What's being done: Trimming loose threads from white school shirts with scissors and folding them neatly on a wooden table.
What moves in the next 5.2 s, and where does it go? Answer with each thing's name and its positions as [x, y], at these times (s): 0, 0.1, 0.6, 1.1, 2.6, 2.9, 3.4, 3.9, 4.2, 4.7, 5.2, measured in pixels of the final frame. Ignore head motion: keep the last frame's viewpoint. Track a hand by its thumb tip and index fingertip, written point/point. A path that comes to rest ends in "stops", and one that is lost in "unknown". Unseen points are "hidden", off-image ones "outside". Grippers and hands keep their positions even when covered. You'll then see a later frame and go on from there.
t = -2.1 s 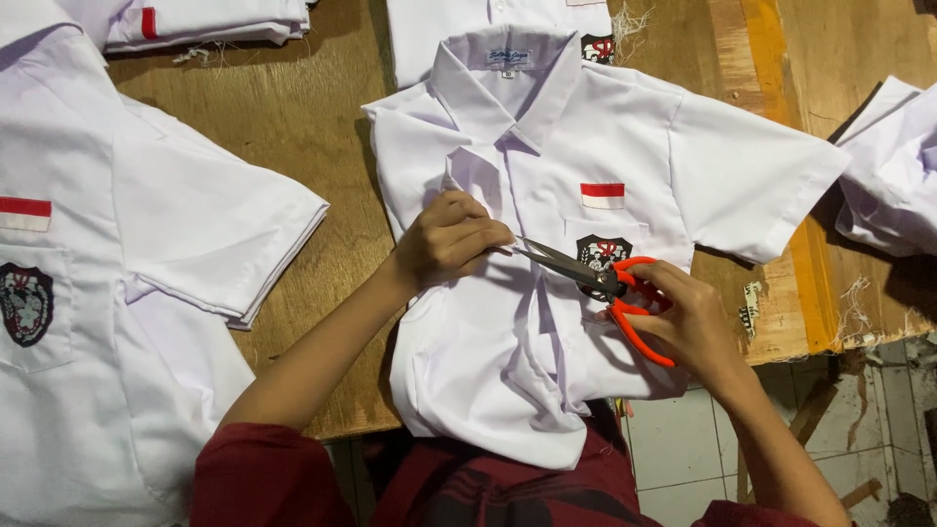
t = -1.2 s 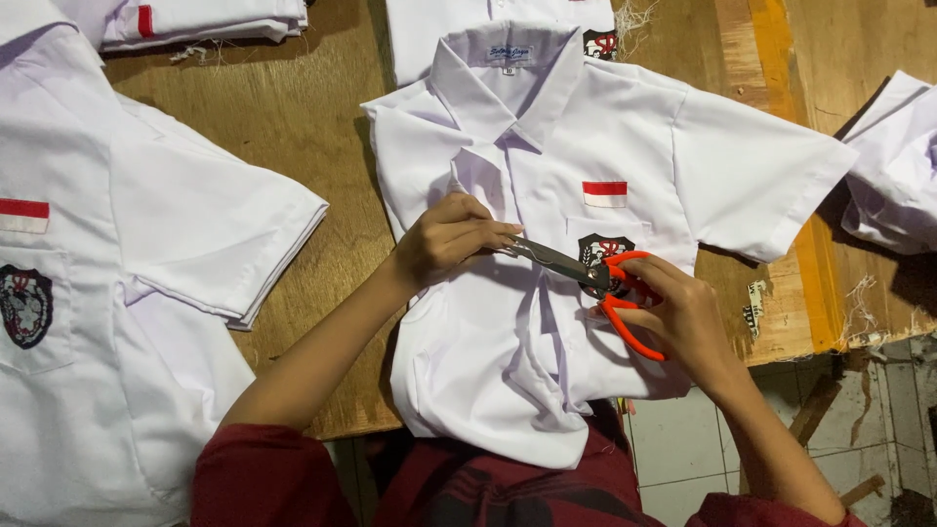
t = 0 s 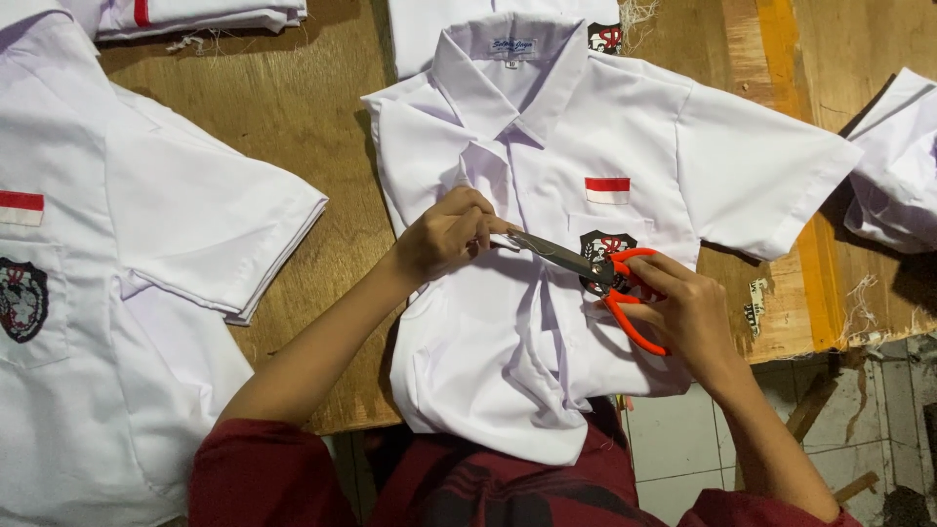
red-handled scissors: [600, 275] [600, 274] [609, 275] [732, 274] [779, 273] stops
white short-sleeved school shirt: [536, 227] [536, 227] [536, 227] [536, 241] [529, 249] [521, 244] [521, 244] [521, 244] [521, 244] [525, 237] [530, 239]
left hand: [502, 223]/[478, 244] [503, 223]/[481, 244] [508, 226]/[478, 245] [522, 244]/[516, 232] [276, 210]/[294, 199] [354, 227]/[359, 203] [518, 213]/[523, 157] [505, 202]/[511, 155] [506, 198]/[499, 175] [513, 194]/[512, 186] [514, 185]/[509, 175]
right hand: [604, 310]/[623, 270] [603, 309]/[622, 268] [609, 307]/[628, 270] [713, 294]/[752, 277] [622, 234]/[616, 218] [536, 238]/[545, 223] [706, 47]/[708, 70] [520, 190]/[515, 150] [529, 180]/[544, 171] [529, 193]/[534, 188] [536, 202]/[535, 204]

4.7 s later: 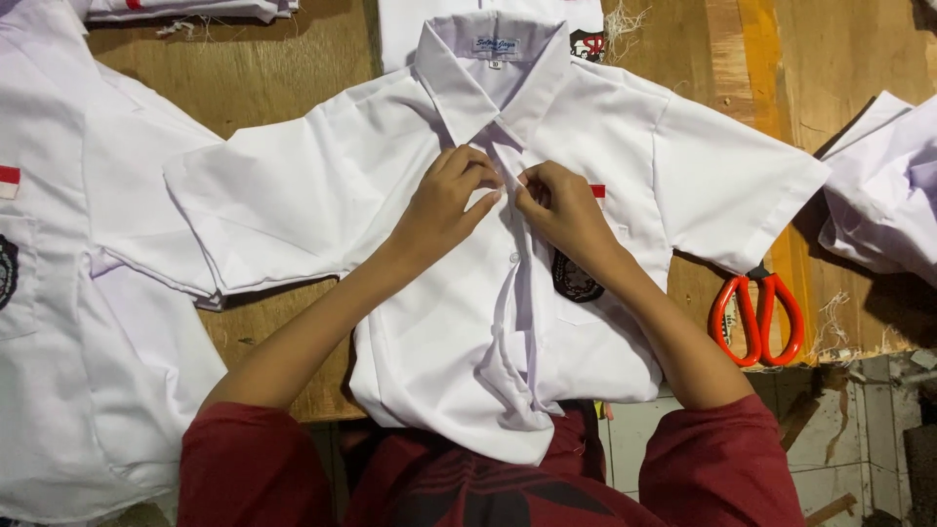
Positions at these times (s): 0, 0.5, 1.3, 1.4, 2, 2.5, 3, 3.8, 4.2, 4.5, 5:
right hand: [515, 194]/[521, 189] [520, 202]/[519, 205] [528, 194]/[519, 212] [527, 199]/[521, 218] [513, 190]/[512, 188] [510, 191]/[513, 189] stops

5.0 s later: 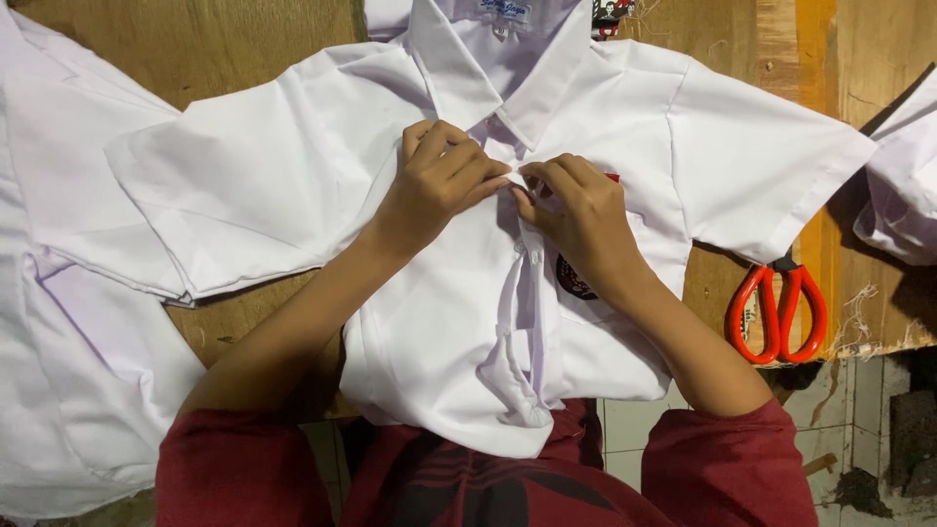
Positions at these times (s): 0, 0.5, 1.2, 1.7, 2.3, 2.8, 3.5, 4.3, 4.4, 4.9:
white short-sleeved school shirt: [521, 228] [524, 229] [524, 229] [525, 230] [523, 232] [524, 231] [516, 240] [506, 186] stops
left hand: [508, 169]/[497, 168] [508, 168]/[502, 174] [508, 167]/[505, 170] [512, 175]/[507, 179] [506, 170]/[500, 185] [500, 169]/[500, 183] [378, 74]/[349, 76] [453, 117]/[428, 27] [477, 157]/[469, 87] [490, 196]/[487, 167]
right hand: [517, 184]/[527, 177] [523, 186]/[540, 198] [523, 187]/[534, 170] [521, 179]/[521, 175] [522, 176]/[527, 180] [526, 179]/[526, 185] [629, 77]/[649, 44] [582, 86]/[571, 50] [524, 155]/[518, 106] [618, 252]/[613, 230]

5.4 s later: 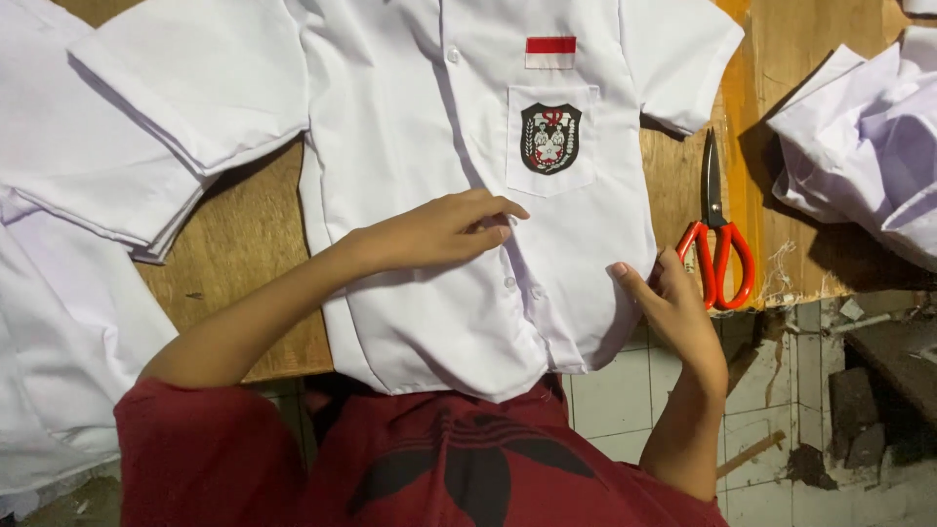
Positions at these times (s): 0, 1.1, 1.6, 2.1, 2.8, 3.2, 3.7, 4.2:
white short-sleeved school shirt: [480, 154] [476, 192] [451, 221] [467, 205] [455, 194] [457, 194] stops
left hand: [507, 229]/[520, 213] [447, 248]/[428, 177] unknown
right hand: [621, 275]/[640, 278] [560, 359]/[565, 349] [453, 453]/[455, 436] [411, 395]/[437, 421] [410, 436]/[400, 419] [540, 352]/[522, 333] [613, 327]/[637, 320] [659, 322]/[654, 326]

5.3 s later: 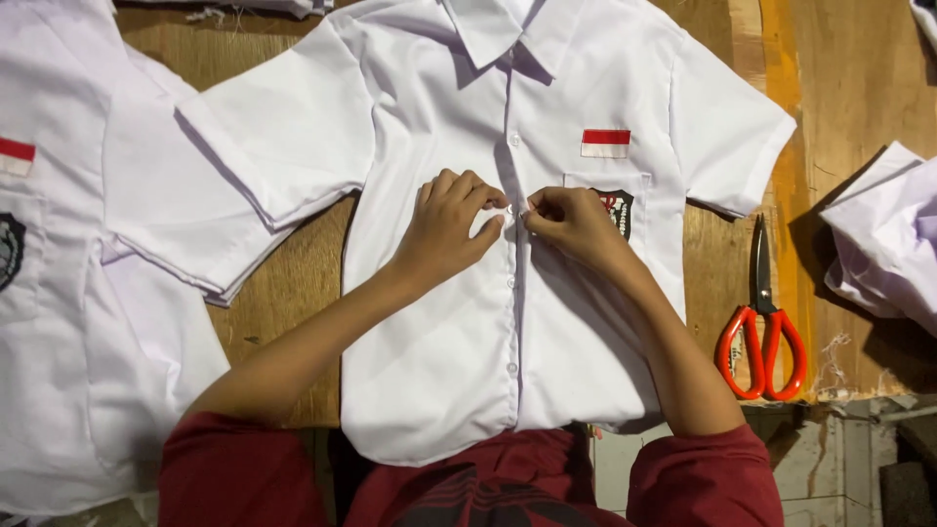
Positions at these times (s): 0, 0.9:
left hand: [497, 220]/[496, 210] [506, 201]/[496, 205]

